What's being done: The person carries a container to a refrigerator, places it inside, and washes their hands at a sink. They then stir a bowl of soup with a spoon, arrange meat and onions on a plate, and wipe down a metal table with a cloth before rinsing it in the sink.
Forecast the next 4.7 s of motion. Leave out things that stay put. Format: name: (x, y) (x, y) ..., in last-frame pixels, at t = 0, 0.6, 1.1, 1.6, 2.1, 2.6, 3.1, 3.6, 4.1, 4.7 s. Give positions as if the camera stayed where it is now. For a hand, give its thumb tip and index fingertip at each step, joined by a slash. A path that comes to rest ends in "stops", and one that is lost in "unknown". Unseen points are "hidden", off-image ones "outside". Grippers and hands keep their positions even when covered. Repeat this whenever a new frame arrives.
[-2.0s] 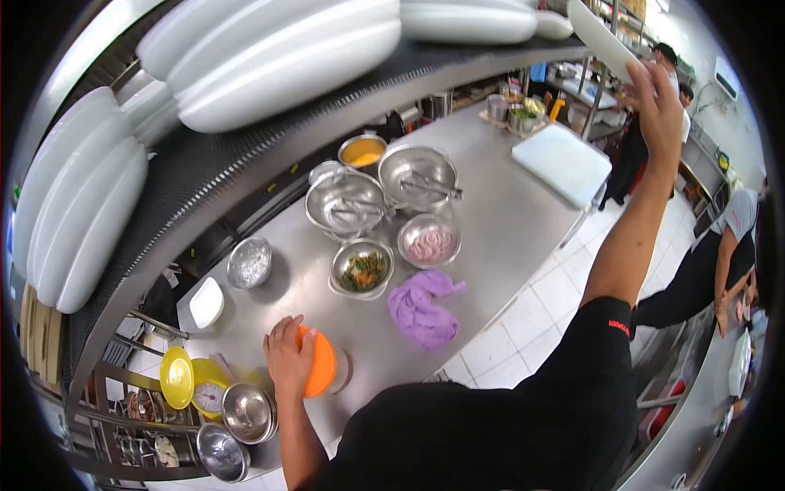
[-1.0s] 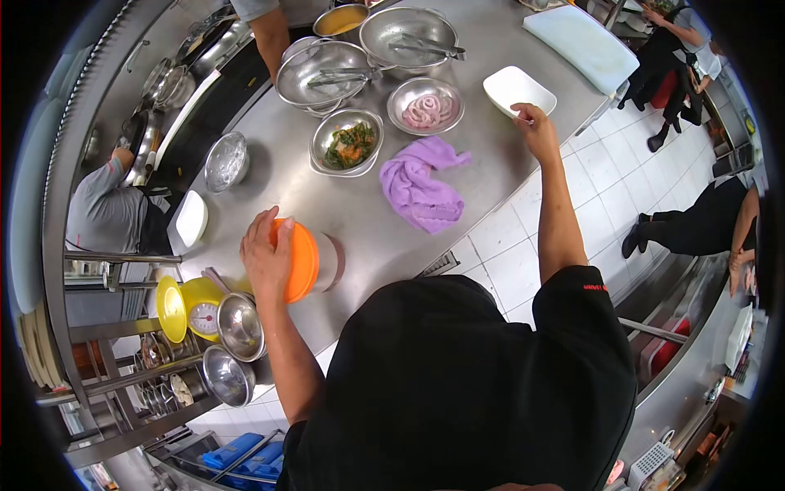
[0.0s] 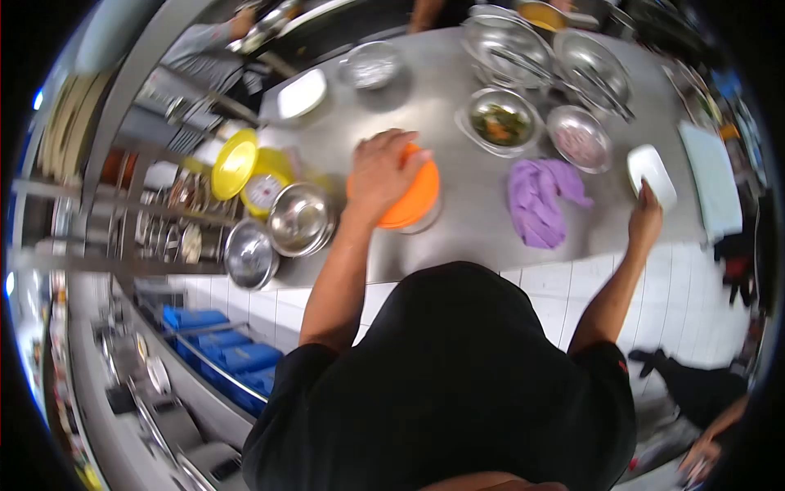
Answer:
plastic container with orange lid: (402, 193) (402, 193) (401, 187) (416, 166) (330, 258) (272, 400) (224, 420) (235, 438) (186, 408) (145, 362)
steel bowl with white residue: (370, 65) (370, 65) (370, 65) (370, 65) (370, 65) (382, 64) (255, 252) (189, 343) (164, 328) (125, 268)
left hand: (425, 156)/(411, 137) (376, 100)/(359, 89) (358, 110)/(367, 115) (363, 196)/(389, 192) (290, 282)/(322, 247) (259, 435)/(250, 394) (214, 447)/(201, 414) (218, 449)/(213, 423) (170, 408)/(167, 390) (131, 360)/(132, 346)
right hand: (642, 192)/(641, 178) (531, 201)/(536, 191) (424, 232)/(421, 173) (424, 208)/(444, 167) (356, 297)/(309, 225) (398, 77)/(401, 70) (295, 265)/(284, 259) (207, 336)/(195, 339) (169, 321)/(166, 317) (129, 272)/(129, 269)

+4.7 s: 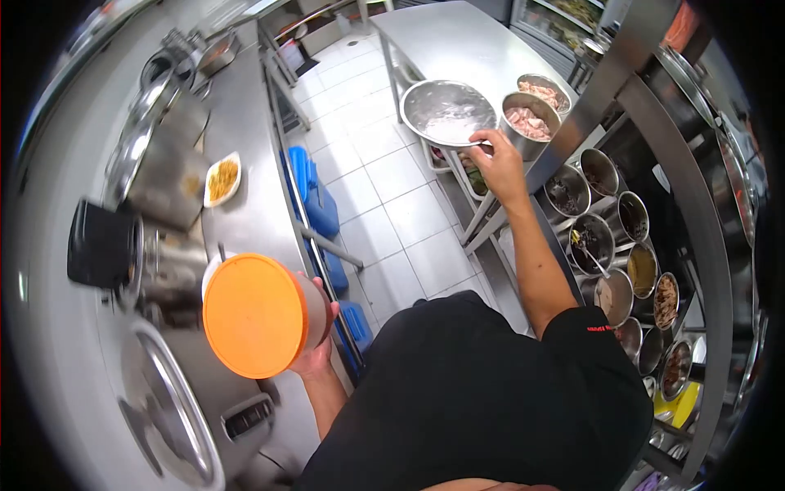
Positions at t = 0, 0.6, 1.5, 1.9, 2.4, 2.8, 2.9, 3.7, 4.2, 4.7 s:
plastic container with orange lid: (265, 315) (297, 97) outside outside outside outside outside outside outside outside
steel bowl with white residue: (449, 113) (518, 79) (531, 100) stops
glass refrigerator door: (562, 21) (562, 21) (562, 21) (562, 21) (562, 21) (562, 21) (562, 21) (562, 21) outside outside
left hand: (254, 333)/(276, 280) (289, 80)/(324, 69) (298, 1)/outside outside outside outside outside outside outside outside
right hand: (468, 150)/(473, 141) (520, 106)/(524, 101) outside outside outside outside outside outside outside outside

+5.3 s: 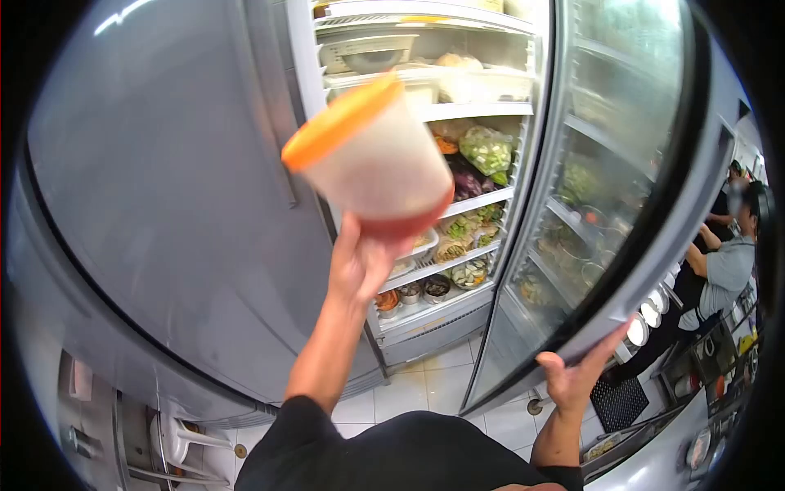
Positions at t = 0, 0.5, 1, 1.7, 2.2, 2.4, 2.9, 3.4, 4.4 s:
plastic container with orange lid: (373, 160) (533, 7) outside outside (569, 28) (569, 28) hidden hidden hidden
glass refrigerator door: (607, 209) (643, 233) (641, 218) (635, 211) (641, 241) (649, 227) (511, 197) (479, 224) hidden
left hand: (339, 213)/(374, 180) outside outside (519, 17)/(511, 2) (582, 145)/(571, 150) (516, 356)/(516, 355) (483, 401)/(465, 383) (433, 335)/(424, 317) outside
right hand: (538, 359)/(630, 311) (665, 330)/(703, 328) (673, 330)/(705, 330) (671, 332)/(702, 334) (648, 337)/(689, 351) (612, 366)/(669, 365) (481, 465)/(511, 456) outside outside

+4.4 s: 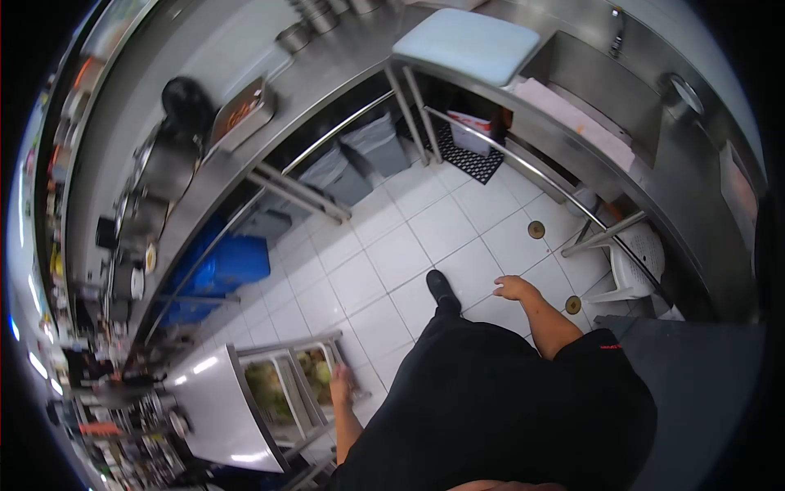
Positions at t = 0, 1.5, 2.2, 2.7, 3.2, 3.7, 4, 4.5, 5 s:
left hand: (344, 365)/(343, 361) (591, 72)/(580, 57) (587, 64)/(584, 66) (590, 66)/(598, 75) (592, 78)/(583, 84) (565, 86)/(556, 83) (526, 49)/(521, 50) (393, 331)/(402, 337) (395, 308)/(400, 309)
right hand: (493, 293)/(496, 282) (616, 65)/(628, 73) (611, 54)/(612, 51) (591, 74)/(586, 78) (614, 47)/(617, 38) (620, 48)/(619, 39) (626, 71)/(627, 64) (546, 48)/(547, 40) (349, 105)/(345, 102)

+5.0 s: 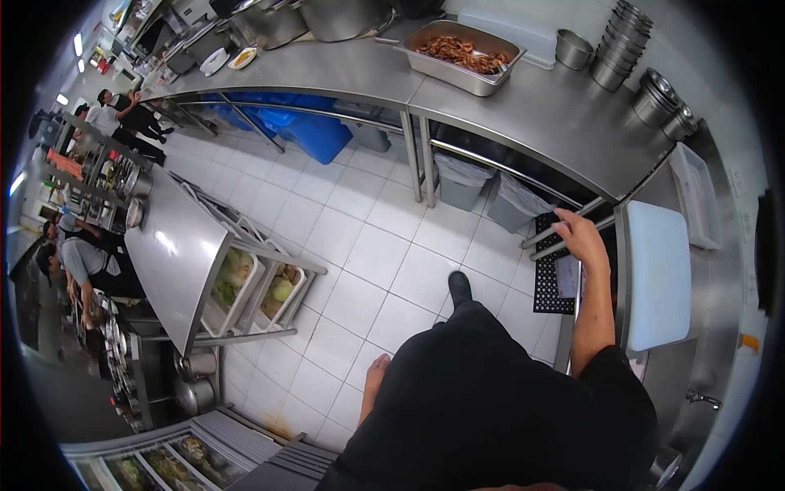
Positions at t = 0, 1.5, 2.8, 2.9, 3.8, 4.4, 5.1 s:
left hand: (384, 356)/(386, 354) (285, 211)/(287, 216) (300, 175)/(302, 183) (297, 174)/(299, 183) (230, 181)/(231, 187) (225, 174)/(227, 179) (223, 70)/(223, 70)
right hand: (557, 226)/(558, 212) (476, 58)/(482, 60) (396, 18)/(405, 16) (370, 28)/(375, 27) (214, 108)/(215, 107) (257, 48)/(261, 48) (253, 52)/(254, 54)

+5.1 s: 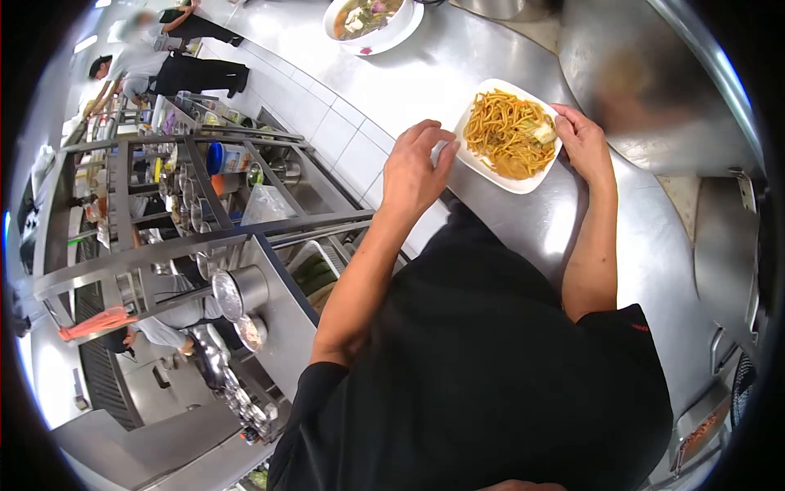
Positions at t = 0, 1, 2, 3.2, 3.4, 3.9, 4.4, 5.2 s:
white dish of fried noodles: (509, 135) (509, 134) (506, 127) (514, 135) (514, 136) (514, 135) (509, 134) (511, 110)
small piece of noodle: hidden hidden hidden hidden hidden hidden (472, 120) outside
left hand: (453, 148)/(449, 139) (431, 133)/(433, 125) outside (482, 133)/(469, 123) (477, 129)/(469, 122) (474, 127)/(468, 122) (457, 136)/(459, 127) outside
right hand: (558, 119)/(551, 111) (556, 117)/(550, 108) (553, 115)/(547, 105) (556, 116)/(548, 105) (556, 116)/(548, 107) (557, 117)/(549, 105) (557, 115)/(550, 105) (560, 108)/(560, 96)

